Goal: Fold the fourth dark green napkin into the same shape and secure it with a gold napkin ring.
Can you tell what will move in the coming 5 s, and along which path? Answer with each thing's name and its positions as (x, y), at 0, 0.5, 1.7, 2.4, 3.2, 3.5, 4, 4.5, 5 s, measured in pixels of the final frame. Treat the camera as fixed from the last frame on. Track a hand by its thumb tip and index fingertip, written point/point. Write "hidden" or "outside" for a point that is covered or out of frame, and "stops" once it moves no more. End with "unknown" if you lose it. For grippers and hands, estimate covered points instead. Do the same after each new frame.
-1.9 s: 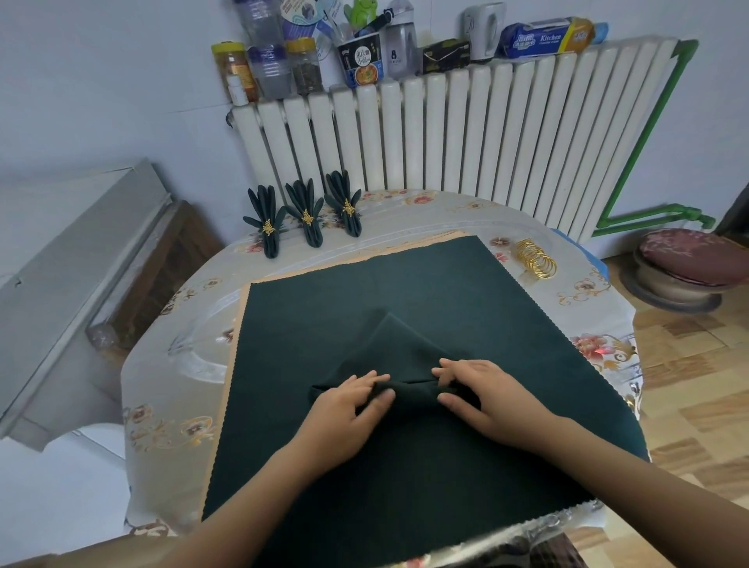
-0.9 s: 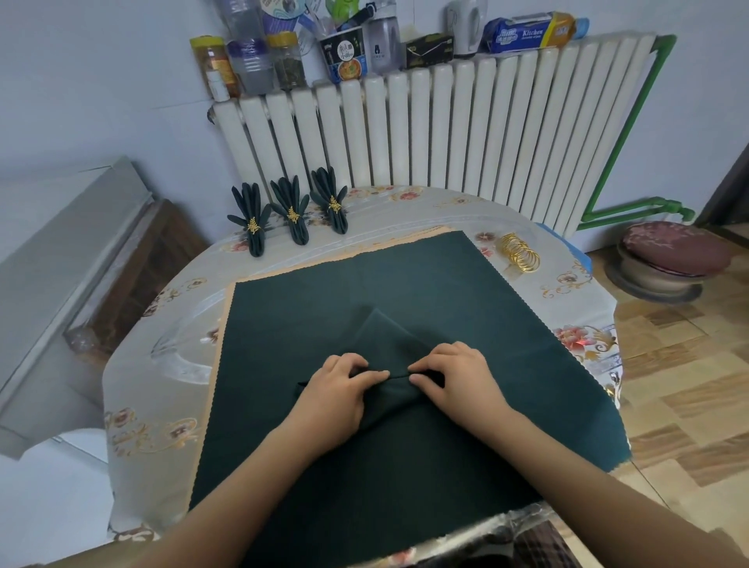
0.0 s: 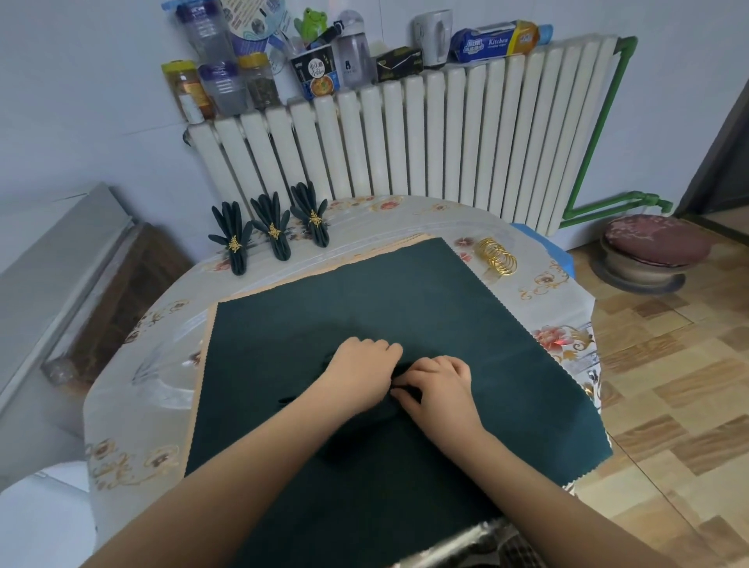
dark green cloth napkin: (369, 404) (375, 397) (375, 399) (378, 405) (378, 405) (377, 400) (380, 384) (359, 411) (350, 405)
left hand: (388, 360)/(392, 345) (363, 387)/(381, 368) (372, 400)/(378, 388) (378, 391)/(379, 384) (377, 400)/(372, 375) (379, 399)/(363, 383) (369, 375)/(371, 379) (345, 438)/(310, 410) (339, 425)/(305, 415)
right hand: (391, 388)/(391, 384) (424, 372)/(423, 372) (431, 384)/(432, 378) (394, 385)/(390, 379) (394, 393)/(401, 374) (395, 389)/(404, 374) (390, 400)/(404, 393) (394, 409)/(396, 402) (389, 399)/(391, 386)

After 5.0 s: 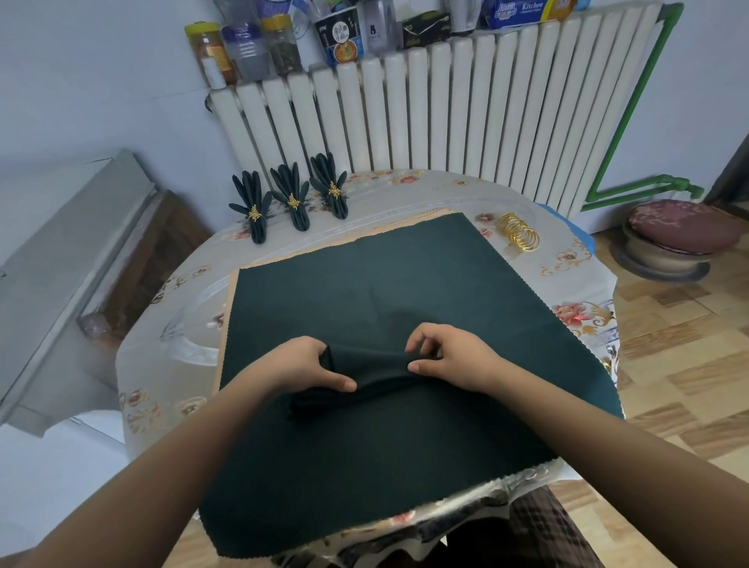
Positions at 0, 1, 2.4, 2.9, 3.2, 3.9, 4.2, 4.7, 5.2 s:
dark green cloth napkin: (369, 369) (384, 374) (422, 260) (434, 246) (435, 249) (403, 300) (394, 313) (382, 341) (388, 344)
gold leaf napkin ring: hidden hidden hidden hidden (525, 242) (440, 299) (423, 315) (404, 353) (398, 358)
left hand: (357, 387)/(324, 376) (373, 386)/(374, 362) (421, 254)/(414, 246) (433, 239)/(425, 236) (431, 244)/(425, 241) (411, 295)/(409, 291) (407, 309)/(407, 303) (390, 340)/(403, 321) (382, 342)/(378, 358)
right hand: (406, 365)/(408, 353) (411, 387)/(408, 373) (487, 264)/(497, 249) (513, 240)/(538, 233) (513, 246)/(534, 234) (431, 322)/(435, 293) (409, 336)/(422, 304) (385, 360)/(408, 340) (387, 331)/(398, 338)

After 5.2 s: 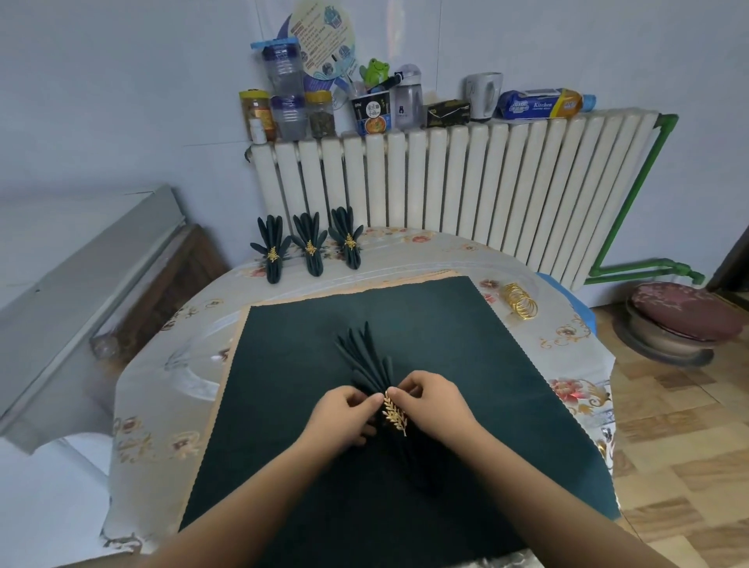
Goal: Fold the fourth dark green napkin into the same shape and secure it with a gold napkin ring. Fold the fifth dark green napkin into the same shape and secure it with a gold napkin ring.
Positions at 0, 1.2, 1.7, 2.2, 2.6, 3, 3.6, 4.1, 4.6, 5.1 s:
dark green cloth napkin: (386, 398) (380, 254) (379, 233) stops
gold leaf napkin ring: (394, 413) (382, 265) (380, 238) stops
left hand: (380, 395)/(375, 411) (385, 254)/(373, 255) (379, 229)/(377, 235) (378, 231)/(378, 237) (382, 231)/(377, 238) (378, 265)/(376, 259) (371, 460)/(372, 446) (378, 549)/(382, 533) outside/(384, 545) (385, 523)/(372, 534)
right hand: (387, 385)/(396, 393) (384, 252)/(383, 255) (383, 230)/(384, 232) (387, 227)/(390, 234) (392, 234)/(394, 233) (390, 269)/(386, 256) (419, 443)/(410, 426) (428, 565)/(423, 546) (418, 532)/(431, 546) (404, 542)/(403, 501)

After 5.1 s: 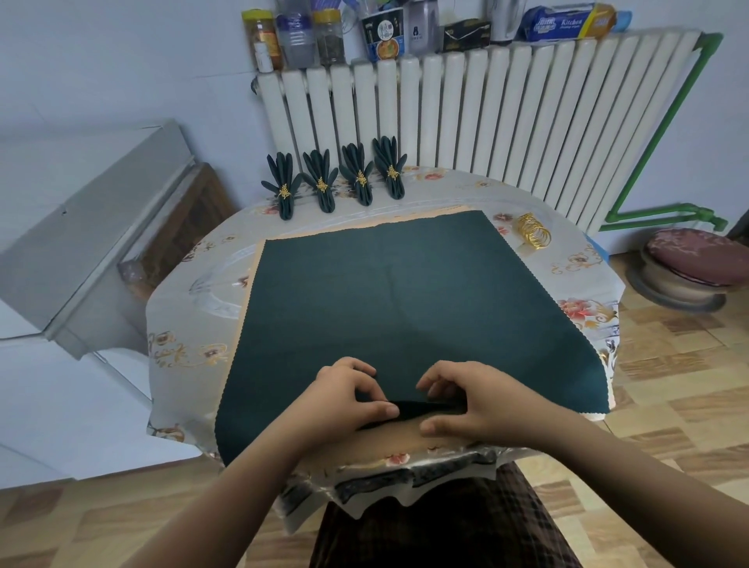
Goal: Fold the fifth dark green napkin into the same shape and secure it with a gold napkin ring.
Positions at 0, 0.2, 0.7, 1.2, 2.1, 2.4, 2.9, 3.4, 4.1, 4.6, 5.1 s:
dark green cloth napkin: (398, 316) (400, 310) (402, 336) (389, 338) (392, 337) (390, 330) (388, 299) (388, 299) (388, 299) (388, 299) (390, 307)
left hand: (401, 409)/(389, 416) (386, 400)/(374, 405) (351, 342)/(341, 356) (329, 264)/(325, 268) (321, 254)/(323, 258) (321, 253)/(323, 257) (375, 300)/(375, 279) (390, 318)/(383, 287) (385, 316)/(385, 289) (314, 332)/(319, 306) (289, 278)/(282, 264)
right hand: (418, 422)/(417, 394) (441, 377)/(443, 384) (444, 311)/(474, 321) (407, 249)/(411, 250) (403, 243)/(409, 247) (402, 241)/(409, 247) (389, 286)/(380, 273) (457, 302)/(457, 275) (393, 315)/(392, 288) (386, 314)/(384, 289) (349, 323)/(349, 304)

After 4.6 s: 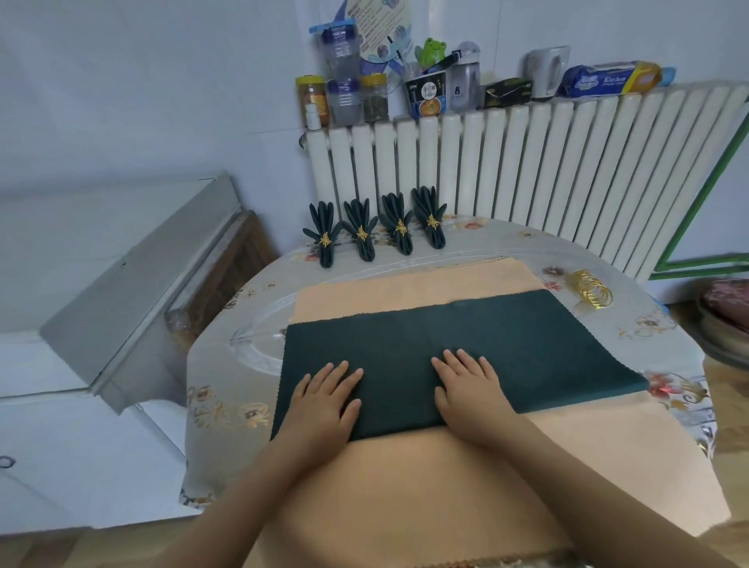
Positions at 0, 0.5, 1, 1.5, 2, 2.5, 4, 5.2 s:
dark green cloth napkin: (439, 360) (432, 362) (437, 358) (466, 357) (460, 359) (460, 359) (454, 370) (442, 370)
left hand: (357, 393)/(362, 363) (328, 329)/(321, 313) (361, 338)/(349, 331) (380, 353)/(391, 351) (374, 395)/(370, 360) (374, 397)/(370, 362) (418, 330)/(412, 305) (441, 336)/(437, 314)
right hand: (434, 377)/(430, 347) (397, 388)/(393, 363) (405, 378)/(399, 350) (415, 362)/(422, 389) (427, 382)/(413, 371) (423, 384)/(412, 371) (485, 298)/(485, 288) (458, 372)/(447, 365)

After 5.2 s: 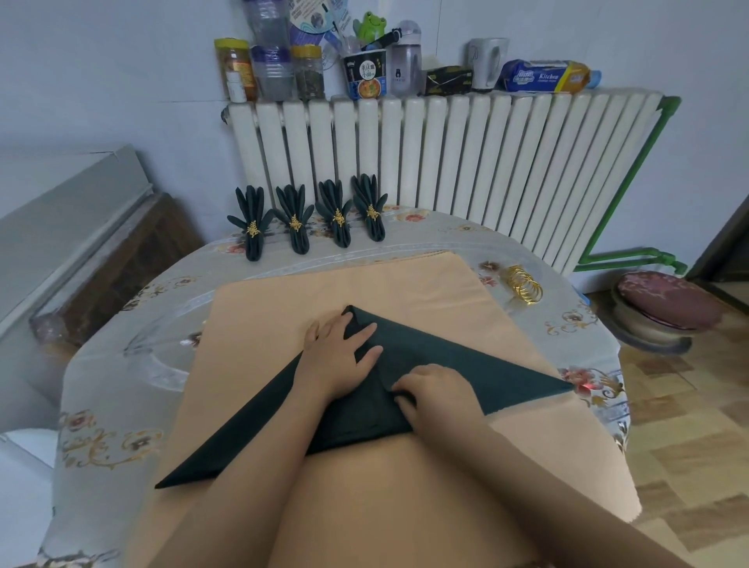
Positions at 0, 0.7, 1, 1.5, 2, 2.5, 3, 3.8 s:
dark green cloth napkin: (374, 381) (378, 383) (378, 383) (381, 384) (375, 384) (370, 383) (376, 370) (387, 362)
left hand: (377, 342)/(374, 317) (388, 356)/(380, 321) (387, 360)/(379, 328) (385, 360)/(377, 329) (366, 350)/(361, 346) (334, 453)/(328, 451) (327, 399)/(331, 392) (329, 316)/(329, 314)
right hand: (392, 383)/(381, 374) (416, 414)/(405, 400) (407, 412)/(391, 388) (386, 425)/(378, 415) (374, 438)/(363, 435) (366, 423)/(366, 422) (367, 418)/(376, 424) (371, 406)/(385, 423)

